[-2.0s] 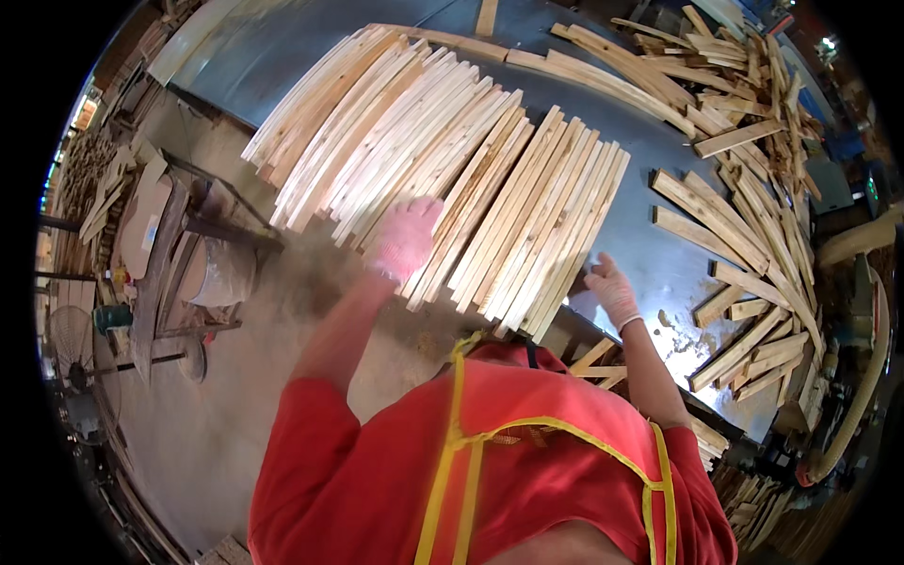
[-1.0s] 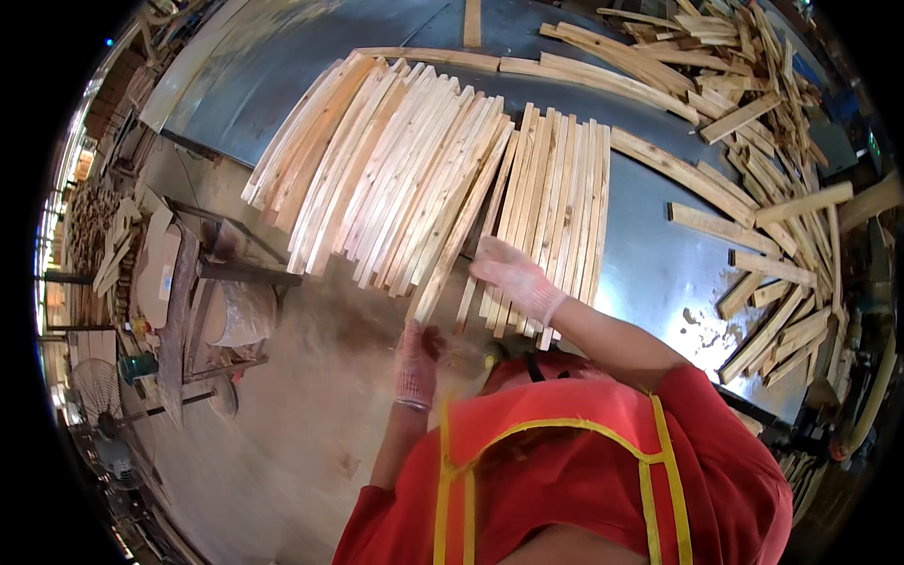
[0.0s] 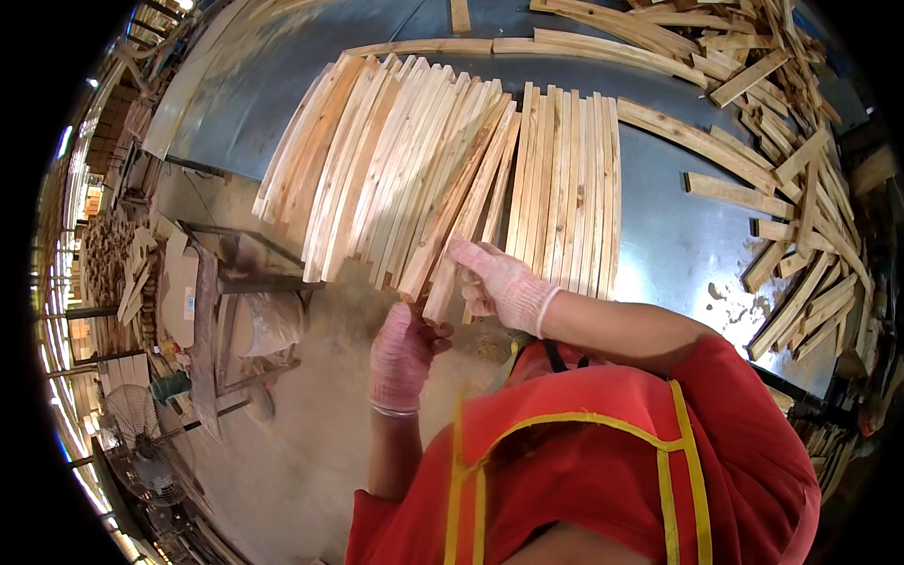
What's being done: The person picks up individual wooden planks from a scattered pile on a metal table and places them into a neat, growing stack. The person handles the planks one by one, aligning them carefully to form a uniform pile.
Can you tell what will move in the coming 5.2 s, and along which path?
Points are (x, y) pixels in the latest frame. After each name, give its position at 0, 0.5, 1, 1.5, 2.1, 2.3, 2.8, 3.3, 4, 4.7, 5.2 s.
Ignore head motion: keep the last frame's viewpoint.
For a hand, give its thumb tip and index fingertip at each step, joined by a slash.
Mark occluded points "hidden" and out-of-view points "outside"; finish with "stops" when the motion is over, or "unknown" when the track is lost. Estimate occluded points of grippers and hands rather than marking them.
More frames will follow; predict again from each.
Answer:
bundle of knotty wooden planks: (470, 201) (497, 215) (630, 197) (640, 187) (612, 195) (631, 202) (633, 192) (643, 210) (673, 201) (686, 211) (663, 205)
pale wooden plank: hidden hidden hidden (517, 197) (486, 187) (493, 189) (568, 164) (626, 210) hidden hidden hidden
pale wooden plank: hidden hidden hidden hidden hidden hidden hidden hidden (519, 201) (597, 190) (648, 208)
left hand: (401, 309)/(422, 309) (434, 322)/(449, 323) (475, 291)/(476, 263) (502, 324)/(497, 322) (435, 294)/(446, 296) (452, 257)/(464, 261) (561, 283)/(543, 247) (621, 328)/(606, 291) (472, 292)/(488, 302) (585, 310)/(573, 270) (546, 274)/(534, 245)
right hand: (449, 244)/(461, 256) (486, 206)/(482, 208) (616, 246)/(615, 232) (623, 250)/(641, 217) (574, 255)/(608, 235) (608, 261)/(631, 232) (616, 246)/(630, 215) (618, 265)/(663, 243) (670, 269)/(706, 232) (679, 268)/(712, 236) (644, 263)/(682, 222)

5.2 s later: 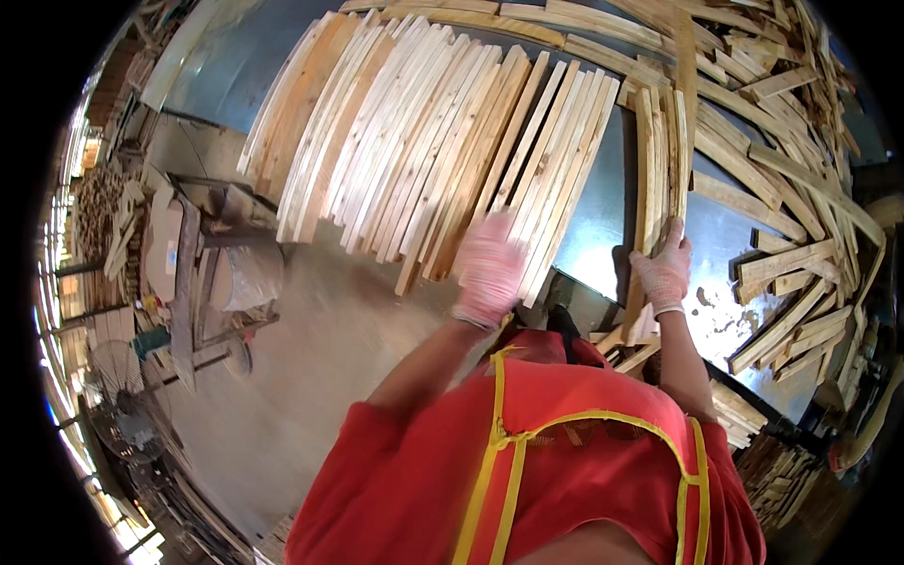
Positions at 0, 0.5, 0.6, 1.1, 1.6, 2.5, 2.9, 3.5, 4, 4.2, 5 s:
row of aligned wooden planks: (424, 148) (424, 148) (424, 148) (424, 148) (424, 148) (424, 148) (424, 148) (424, 148) (424, 148) (424, 148) (397, 122)
bundle of knotty wooden planks: (660, 198) (660, 193) (661, 195) (661, 197) (661, 192) (664, 197) (646, 202) (644, 204) (754, 150) hidden hidden
tan wooden plank: (514, 141) (509, 152) (499, 150) (488, 140) (477, 163) hidden hidden hidden hidden hidden hidden
pale wooden plank: hidden hidden hidden hidden (571, 192) (602, 181) (614, 197) (621, 201) hidden hidden hidden
left hand: (522, 256)/(511, 223) (481, 251)/(467, 238) (470, 247)/(464, 242) (444, 250)/(446, 252) (506, 346)/(506, 336) (611, 297)/(585, 255) (619, 331)/(597, 270) (622, 336)/(609, 279) (695, 276)/(697, 208) (838, 112)/(814, 54) (436, 231)/(418, 193)
right hand: (631, 255)/(677, 218) (640, 254)/(681, 213) (641, 255)/(681, 215) (639, 253)/(679, 214) (638, 252)/(680, 215) (636, 253)/(680, 219) (624, 257)/(666, 232) (634, 261)/(662, 236) (735, 203)/(760, 198) unknown

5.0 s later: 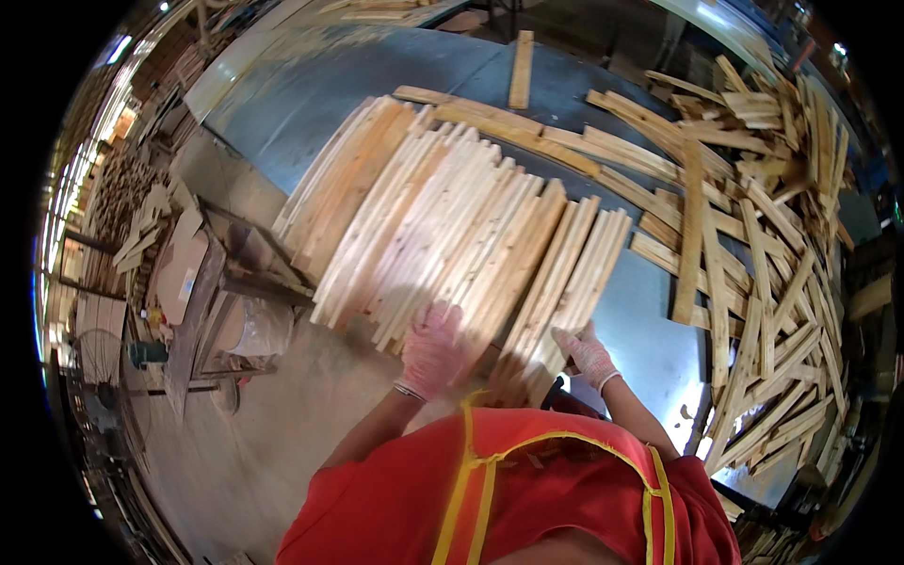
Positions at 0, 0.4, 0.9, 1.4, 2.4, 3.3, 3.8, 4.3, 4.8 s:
row of aligned wooden planks: (445, 240) (419, 229) (384, 189) (319, 143) (320, 128) stops
tan wooden plank: hidden hidden hidden hidden (390, 110) (560, 91) stops
left hand: (464, 345)/(453, 309) (358, 303)/(327, 274) (314, 273)/(293, 243) (335, 208)/(325, 179) (402, 165)/(401, 160) (380, 194)/(391, 163) (425, 218)/(440, 188) (408, 222)/(424, 194) (384, 216)/(398, 190)
right hand: (558, 336)/(585, 325) (518, 327)/(551, 321) (455, 291)/(495, 285) (355, 233)/(366, 224) (388, 182)/(407, 184) (183, 201)/(187, 189) (335, 145)/(306, 141) (236, 212)/(257, 183) (552, 10)/outside

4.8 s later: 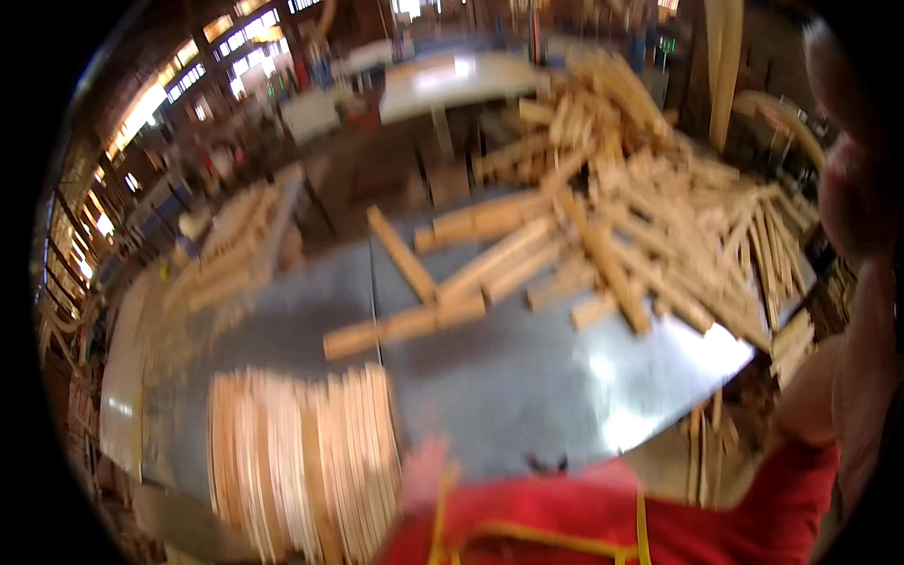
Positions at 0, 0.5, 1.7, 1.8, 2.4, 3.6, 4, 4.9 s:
pair of pale wooden planks: hidden hidden (512, 362) (504, 367) (434, 419) (422, 437) (400, 443) (403, 452)
pale wooden plank: hidden hidden hidden hidden hidden (589, 397) (571, 343) (510, 350)
left hand: (446, 475)/(430, 449) (496, 467)/(491, 445) (513, 444)/(495, 425) (508, 448)/(494, 429) (459, 488)/(431, 473) (449, 481)/(424, 472) (423, 488)/(397, 468) (536, 436)/(499, 419)
right hand: (698, 256)/(695, 158) (750, 253)/(764, 168) (592, 388)/(602, 369) (582, 391)/(593, 372) (587, 340)/(603, 320) (580, 407)/(591, 382) (587, 361)/(572, 342) (512, 391)/(523, 355)

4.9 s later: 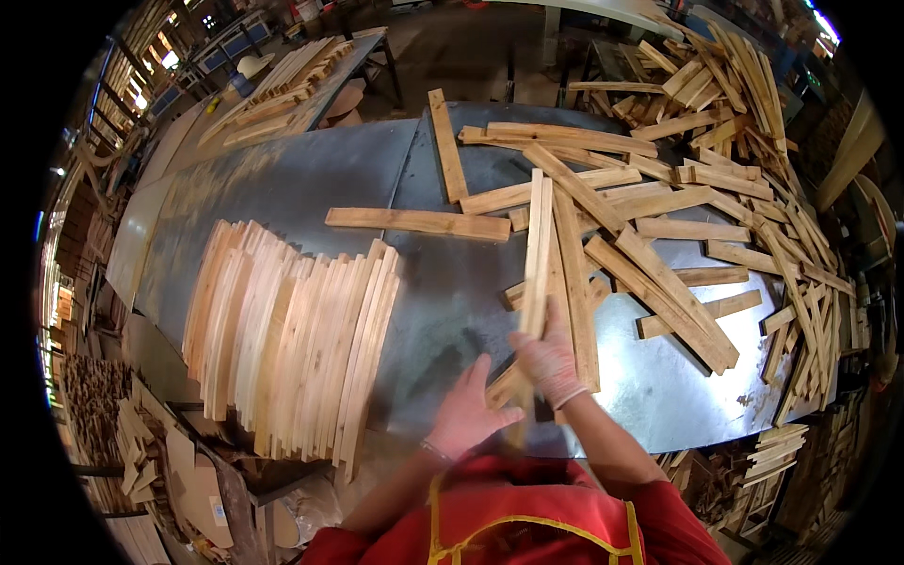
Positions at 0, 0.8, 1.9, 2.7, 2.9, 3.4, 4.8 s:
pale wooden plank: (535, 290) (383, 363) hidden hidden hidden hidden hidden
flat tan wooden plank: (576, 290) (514, 336) (382, 356) hidden hidden hidden hidden
tan wooden plank: hidden hidden (463, 368) (405, 354) hidden hidden hidden
brown wooden plank: hidden hidden (620, 326) (609, 286) (606, 205) hidden (701, 81)
long tan wooden plank: (511, 379) (511, 379) (511, 379) (511, 379) (538, 343) (469, 333) (421, 356)
tan wooden plank: (582, 194) (582, 194) (582, 194) (582, 194) (582, 194) (612, 243) (408, 365)
left hand: (513, 402)/(486, 361) (496, 396)/(468, 362) (393, 422)/(371, 400) (492, 432)/(480, 396) (486, 428)/(476, 396) (426, 426)/(416, 403) (514, 385)/(487, 351)
right hand: (515, 338)/(549, 301) (546, 398)/(536, 379) (459, 383)/(467, 378) (619, 364)/(639, 338) (630, 267)/(645, 245) (603, 307)/(616, 269) (633, 296)/(646, 256)

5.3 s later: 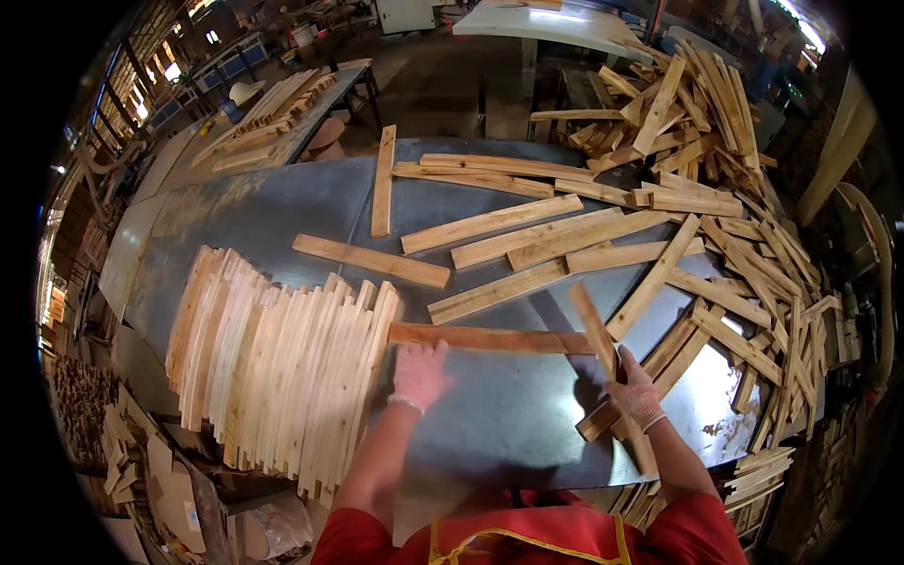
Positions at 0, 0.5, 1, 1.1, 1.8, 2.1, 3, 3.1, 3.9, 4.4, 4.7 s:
brown wooden plank: (612, 370) (456, 380) (368, 370) (372, 363) hidden hidden hidden hidden hidden hidden hidden
reddish wooden plank: (492, 339) (492, 339) (533, 372) (573, 365) (637, 359) (480, 389) hidden hidden hidden hidden hidden
pale wooden plank: hidden hidden hidden hidden (520, 331) (460, 376) hidden hidden hidden hidden hidden
dark brown wooden plank: (653, 367) (653, 367) (653, 367) (653, 367) (653, 367) (653, 367) (619, 380) (644, 337) (726, 122) stops
flat light wooden plank: (678, 367) (678, 367) (678, 367) (678, 367) (678, 367) (678, 367) (678, 367) (678, 367) (669, 399) (446, 401) hidden
left hand: (452, 389)/(442, 351) (450, 446)/(437, 415) (365, 445)/(346, 416) (396, 425)/(377, 391) (485, 378)/(491, 375) (441, 455)/(440, 444) (478, 451)/(469, 417) (494, 441)/(486, 408) (511, 440)/(509, 407) (423, 431)/(415, 407) (392, 416)/(376, 400)
right hand: (608, 384)/(623, 346) (450, 412)/(472, 380) (539, 388)/(541, 364) (584, 392)/(593, 369) (621, 365)/(641, 354) (456, 423)/(467, 409) (612, 435)/(630, 412) (641, 386)/(649, 364) (626, 402)/(654, 394) (559, 431)/(561, 410) (743, 428)/(739, 433)

